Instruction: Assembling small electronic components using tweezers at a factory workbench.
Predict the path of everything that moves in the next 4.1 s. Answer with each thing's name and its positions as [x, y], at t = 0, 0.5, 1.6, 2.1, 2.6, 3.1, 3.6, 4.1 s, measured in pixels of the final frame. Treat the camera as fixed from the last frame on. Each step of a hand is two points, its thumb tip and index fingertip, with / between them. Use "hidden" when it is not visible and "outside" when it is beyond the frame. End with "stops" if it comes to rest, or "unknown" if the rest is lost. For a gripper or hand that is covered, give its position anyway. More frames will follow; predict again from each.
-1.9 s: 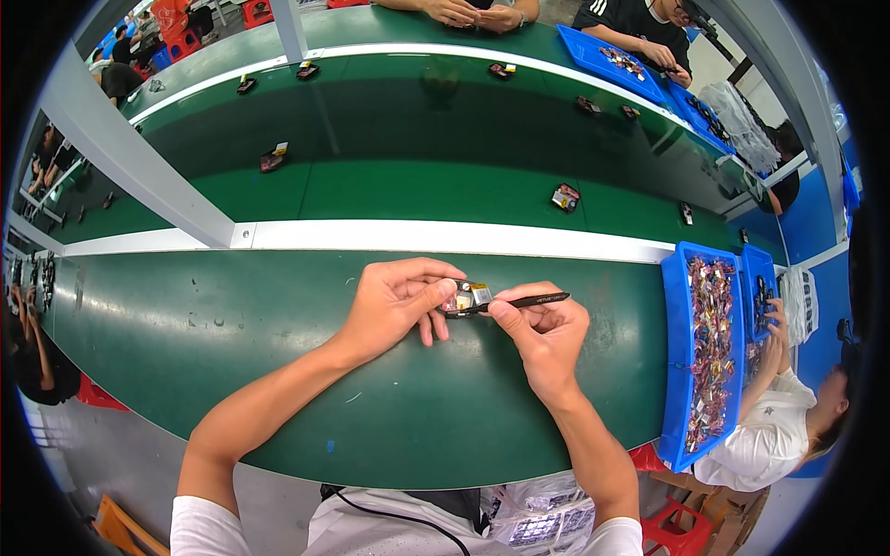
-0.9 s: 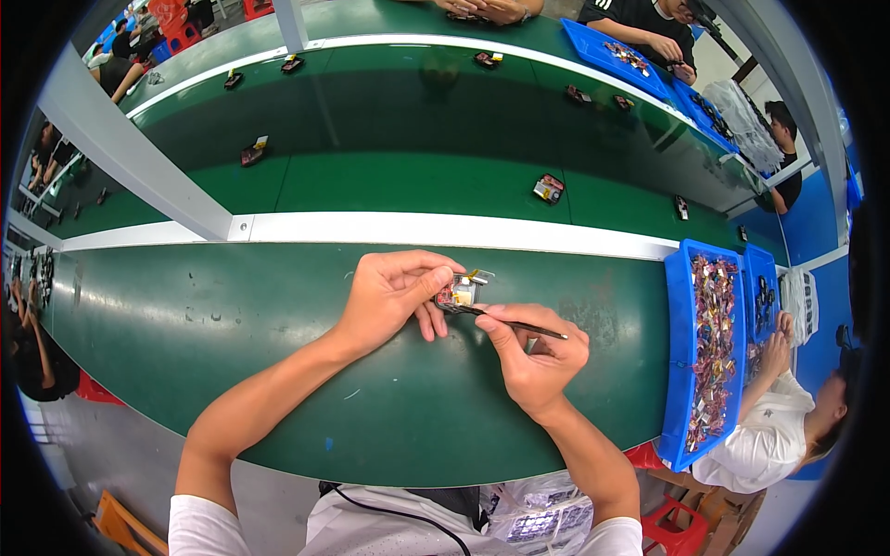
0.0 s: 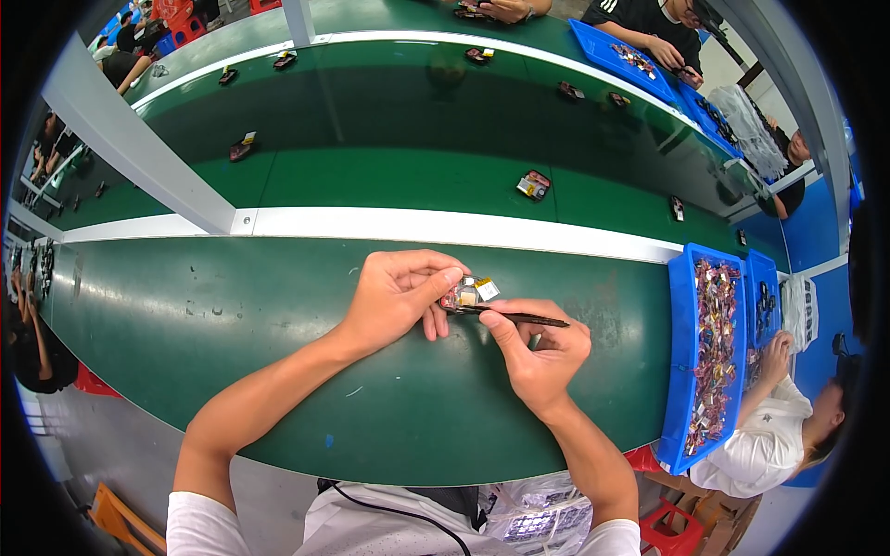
black tweezers: [515, 317] [507, 327] [493, 333] [504, 317] [517, 306] [509, 303] [505, 303] [532, 284]
small black electronic module with battery: [466, 295] [462, 296] [479, 302] [501, 313] [472, 262] [362, 112] [251, 153] [251, 153]
small black electronic module with battery: [534, 185] [534, 185] [534, 185] [534, 185] [534, 185] [534, 185] [451, 175] [463, 231]
left hand: [453, 272]/[465, 275] [453, 274]/[465, 275] [461, 291]/[462, 285] [463, 278]/[465, 274] [423, 228]/[428, 222] [367, 133]/[365, 125] [433, 171]/[441, 161] [426, 203]/[424, 203]
right hand: [488, 311]/[497, 304] [479, 322]/[491, 311] [468, 322]/[473, 323] [479, 310]/[488, 306] [492, 300]/[505, 297] [489, 300]/[502, 296] [485, 299]/[498, 296] [508, 285]/[517, 278]

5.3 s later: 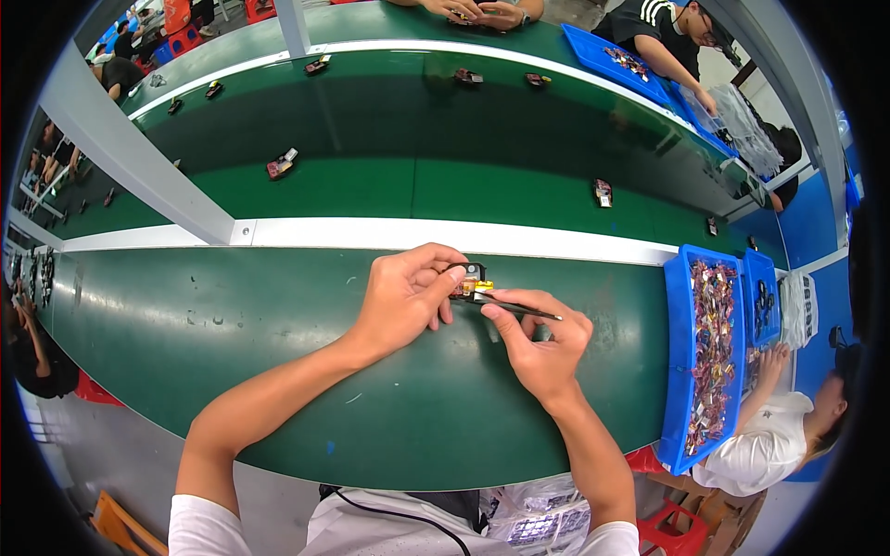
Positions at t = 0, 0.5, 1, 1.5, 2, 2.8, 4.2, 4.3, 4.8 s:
black tweezers: [517, 307] [520, 305] [526, 288] [524, 292] [525, 290] [527, 290] [526, 311] stops
right hand: [489, 306]/[500, 294] [491, 304]/[501, 289] [506, 289]/[506, 284] [502, 295]/[505, 286] [505, 289]/[505, 284] [506, 287]/[506, 280] [496, 305]/[503, 299] stops

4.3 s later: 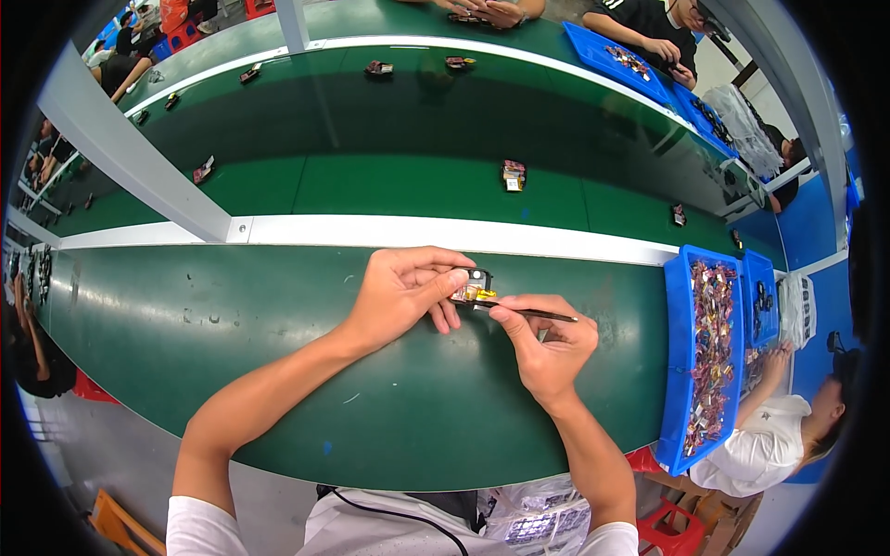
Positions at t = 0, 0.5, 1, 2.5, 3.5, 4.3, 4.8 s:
black tweezers: [528, 311] [528, 308] [524, 316] [503, 313] [525, 287] stops
small black electronic module with battery: [473, 288] [471, 290] [473, 294] [332, 144] [266, 157] stops
small black electronic module with battery: [513, 175] [513, 175] [513, 175] [513, 175] [441, 205] [460, 294] [462, 294]
left hand: [461, 275]/[472, 267] [459, 276]/[471, 270] [461, 279]/[473, 272] [336, 136]/[327, 134] [412, 182]/[412, 182] [453, 279]/[456, 278] [455, 278]/[456, 278]

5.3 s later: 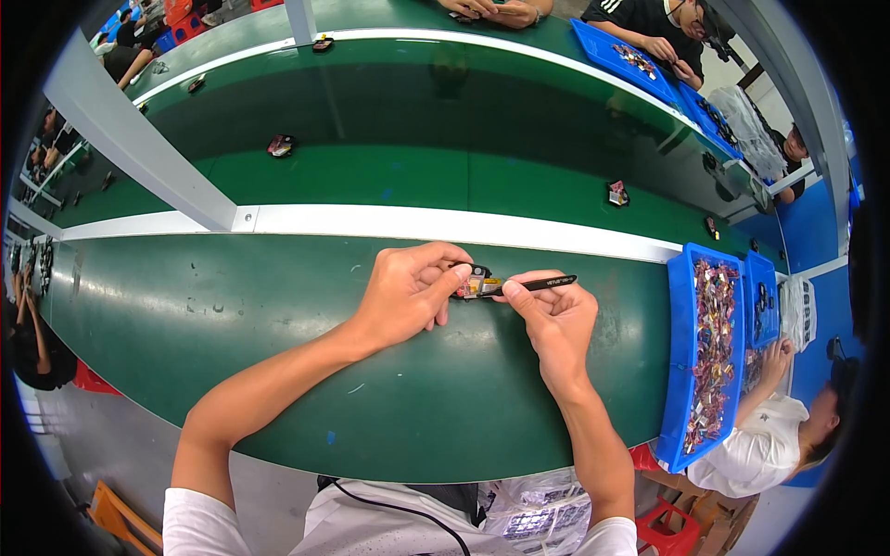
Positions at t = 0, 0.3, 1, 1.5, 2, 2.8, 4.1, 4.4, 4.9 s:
black tweezers: [531, 285] [533, 287] [524, 303] [523, 307] [519, 304] [517, 316] [506, 308] [514, 294] [503, 301]
small black electronic module with battery: [474, 282] [475, 281] [471, 280] [471, 277] [470, 281] [472, 279] [463, 263] [383, 136] [340, 133]
small black electronic module with battery: [617, 193] [617, 193] [617, 193] [617, 193] [617, 193] [617, 193] [617, 193] [617, 193] [500, 168]
left hand: [462, 271]/[467, 267] [462, 270]/[472, 263] [457, 263]/[470, 257] [454, 260]/[470, 258] [453, 260]/[466, 263] [463, 284]/[475, 258] [451, 255]/[459, 247] [381, 134]/[380, 127] [505, 152]/[502, 147]
right hand: [508, 286]/[511, 280] [508, 287]/[511, 280] [496, 295]/[504, 290] [492, 298]/[503, 292] [491, 299]/[503, 292] [487, 306]/[497, 301] [481, 297]/[490, 295] [495, 288]/[509, 284] [486, 295]/[499, 292]

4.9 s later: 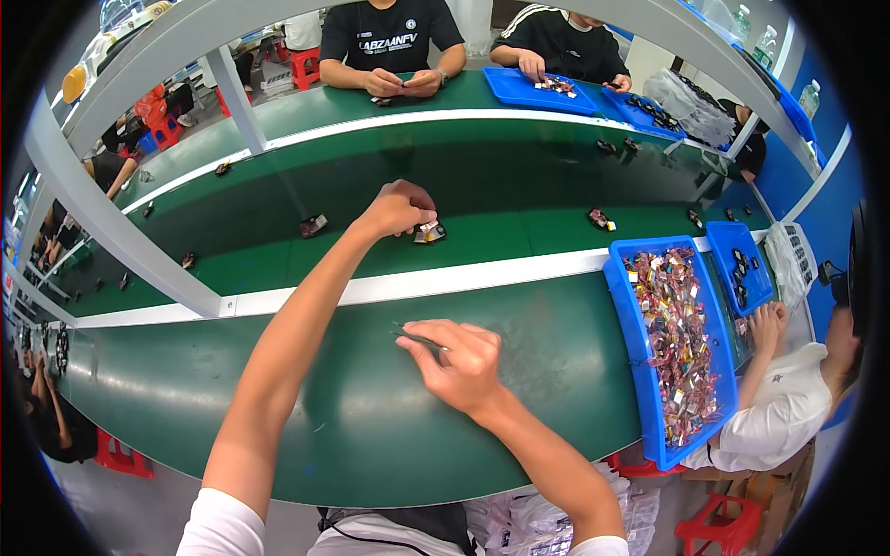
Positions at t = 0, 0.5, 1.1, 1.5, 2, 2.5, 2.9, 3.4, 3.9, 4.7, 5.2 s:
black tweezers: [421, 339] [418, 336] [441, 327] [447, 324] [445, 322] [448, 322] [450, 323] [443, 337] stops
small black electronic module with battery: [428, 229] [394, 244] [348, 319] stops
left hand: [428, 214]/[427, 210] [387, 235]/[389, 234] [383, 313]/[388, 312] [389, 320]/[393, 317] [392, 319]/[398, 313] stops
right hand: [408, 338]/[415, 332] [402, 338]/[414, 336] [422, 331]/[426, 323] [427, 327]/[435, 318] [426, 323]/[430, 319] [431, 325]/[434, 322] [431, 328]/[433, 321] [421, 336]/[427, 330] stops

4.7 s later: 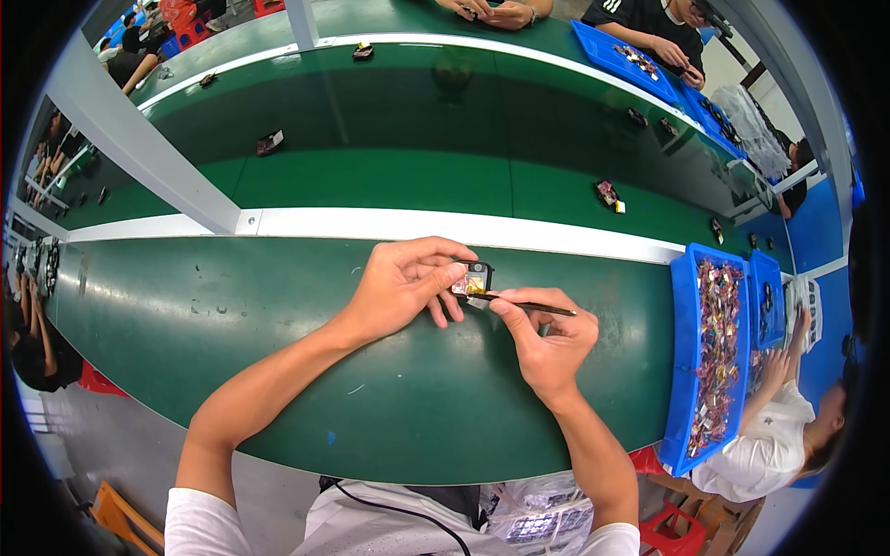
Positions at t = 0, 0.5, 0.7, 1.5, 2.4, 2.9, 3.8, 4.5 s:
black tweezers: [524, 304] [525, 304] [521, 311] [505, 329] [505, 325] [502, 324] [503, 313] [513, 297]
left hand: [459, 268]/[472, 259] [461, 266]/[472, 263] [461, 267]/[472, 263] [468, 288]/[475, 272] [465, 278]/[472, 269] [464, 283]/[469, 271] [469, 281]/[469, 272] [394, 114]/[387, 101]
right hand: [499, 298]/[506, 293] [497, 300]/[507, 292] [491, 304]/[502, 297] [483, 314]/[487, 316] [480, 316]/[489, 314] [477, 314]/[485, 314] [481, 309]/[490, 304] [497, 292]/[510, 293]

